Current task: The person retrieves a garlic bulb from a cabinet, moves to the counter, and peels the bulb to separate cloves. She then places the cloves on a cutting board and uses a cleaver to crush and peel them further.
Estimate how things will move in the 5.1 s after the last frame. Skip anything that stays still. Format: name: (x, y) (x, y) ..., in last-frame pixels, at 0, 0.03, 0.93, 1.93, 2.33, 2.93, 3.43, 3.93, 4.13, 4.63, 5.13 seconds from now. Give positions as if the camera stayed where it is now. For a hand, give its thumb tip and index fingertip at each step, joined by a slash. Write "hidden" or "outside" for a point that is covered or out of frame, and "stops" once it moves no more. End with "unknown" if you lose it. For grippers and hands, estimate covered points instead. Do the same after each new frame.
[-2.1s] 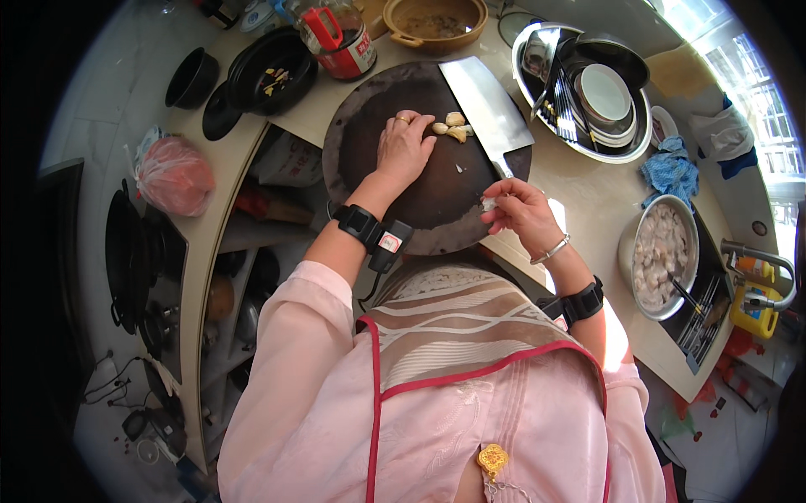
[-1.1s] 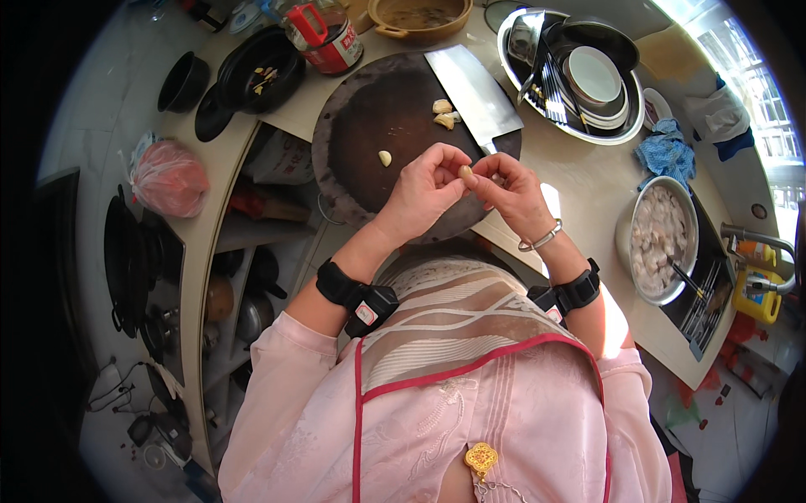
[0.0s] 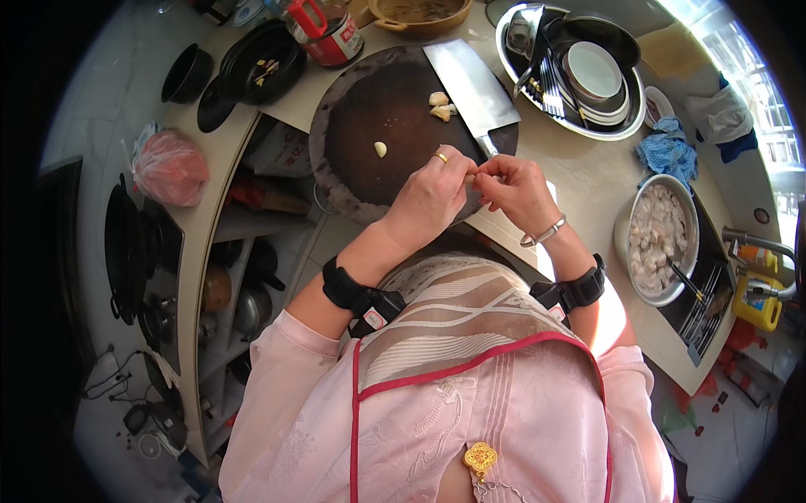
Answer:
garlic clove: (470, 179) (470, 178) (458, 171) (463, 163) (455, 161) (464, 163) (462, 173) (421, 164) hidden hidden hidden
garlic clove: (441, 113) (441, 113) (441, 113) (441, 113) (441, 113) (441, 113) (441, 113) (441, 113) (441, 113) (443, 115) (446, 147)
papery garlic skins: hidden hidden (491, 184) hidden hidden hidden hidden (498, 166) (510, 182) (520, 191) hidden
left hand: (463, 181)/(467, 171) (464, 181)/(468, 171) (442, 162)/(457, 158) (467, 165)/(467, 167) (453, 161)/(457, 156) (462, 167)/(459, 162) (468, 174)/(475, 172) (427, 174)/(428, 159) (413, 158)/(412, 144) (439, 123)/(440, 111) (452, 155)/(445, 134)
right hand: (478, 177)/(476, 181) (480, 177)/(477, 181) (485, 159)/(476, 164) (473, 167)/(473, 170) (475, 163)/(471, 163) (472, 174)/(471, 171) (479, 180)/(477, 178) (497, 171)/(493, 167) (509, 179)/(502, 174) (517, 193)/(504, 183) (479, 158)/(475, 164)

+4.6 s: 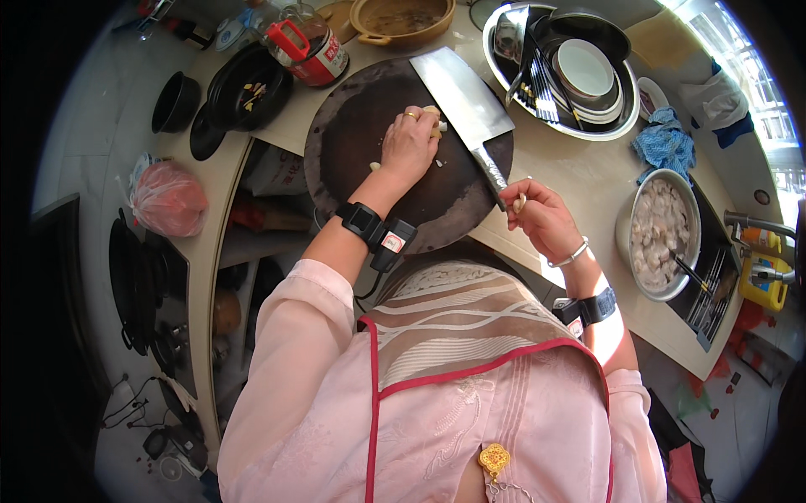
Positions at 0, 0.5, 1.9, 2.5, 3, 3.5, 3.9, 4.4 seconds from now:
garlic clove: (436, 130) (441, 164) (462, 189) (470, 189) (443, 179) (443, 181) (455, 189) (437, 189)
papery garlic skins: (519, 202) hidden hidden hidden (468, 183) (465, 183) (489, 185) (480, 184)
left hand: (433, 136)/(432, 124) (449, 170)/(440, 149) (464, 190)/(465, 185) (467, 188)/(470, 186) (434, 170)/(456, 164) (450, 182)/(457, 170) (453, 188)/(461, 172) (443, 187)/(439, 170)
right hand: (516, 205)/(502, 195) (476, 173)/(472, 178) (477, 184)/(471, 185) (480, 183)/(474, 185) (480, 179)/(473, 182) (464, 185)/(464, 182) (470, 187)/(471, 180) (488, 176)/(485, 174)

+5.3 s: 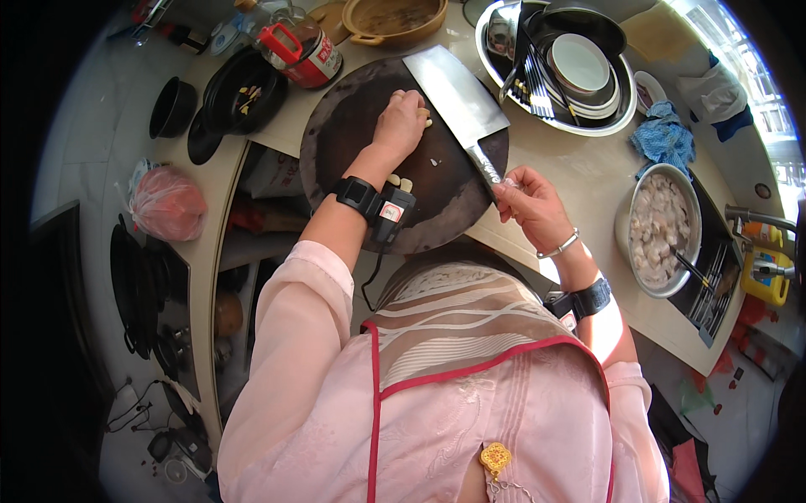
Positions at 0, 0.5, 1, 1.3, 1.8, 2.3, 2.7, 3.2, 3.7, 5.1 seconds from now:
garlic clove: (445, 146) (461, 168) (471, 184) (472, 192) (471, 196) (471, 186) (473, 189) (466, 190) stops
papery garlic skins: (484, 185) (489, 187) (498, 199) (501, 205) (498, 204) (492, 183) (489, 184) (488, 191) (499, 203) (503, 203)
left hand: (423, 112)/(418, 102) (469, 175)/(468, 164) (468, 182)/(476, 174) (463, 182)/(472, 174) (459, 180)/(470, 176) (464, 171)/(465, 167) (465, 175)/(468, 172) (468, 193)/(475, 179) (468, 193)/(473, 175) (471, 186)/(478, 183)
right hand: (499, 186)/(501, 188) (477, 167)/(471, 170) (488, 177)/(479, 182) (490, 184)/(481, 186) (488, 182)/(479, 186) (478, 187)/(476, 193) (477, 191)/(478, 198) (479, 199)/(479, 207) (491, 191)/(481, 188) (493, 181)/(488, 188)

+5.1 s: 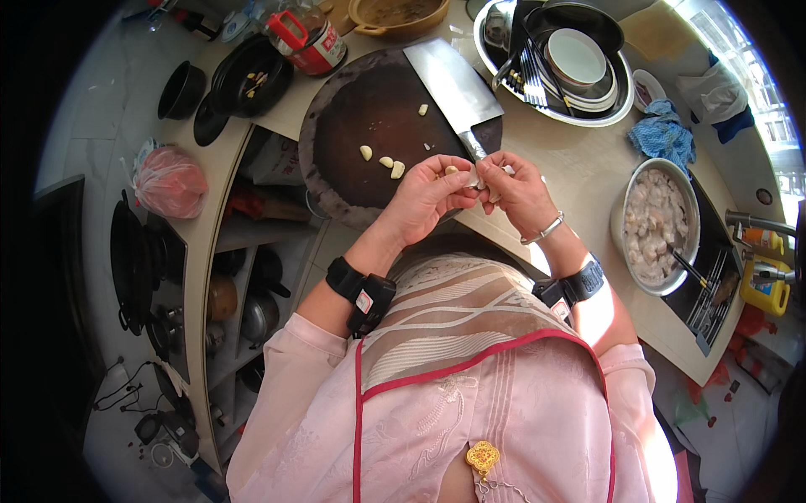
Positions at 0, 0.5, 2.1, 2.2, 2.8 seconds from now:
garlic clove: (452, 171) (410, 139) hidden hidden hidden
papery garlic skins: (492, 186) (517, 193) (627, 463) (628, 462) (674, 415)
left hand: (461, 167)/(468, 166) (416, 143)/(410, 120) (663, 388)/(673, 376) (666, 388)/(676, 377) (696, 371)/(708, 363)
right hand: (483, 163)/(478, 171) (519, 177)/(508, 173) (634, 460)/(633, 457) (636, 459)/(635, 456) (679, 411)/(678, 408)

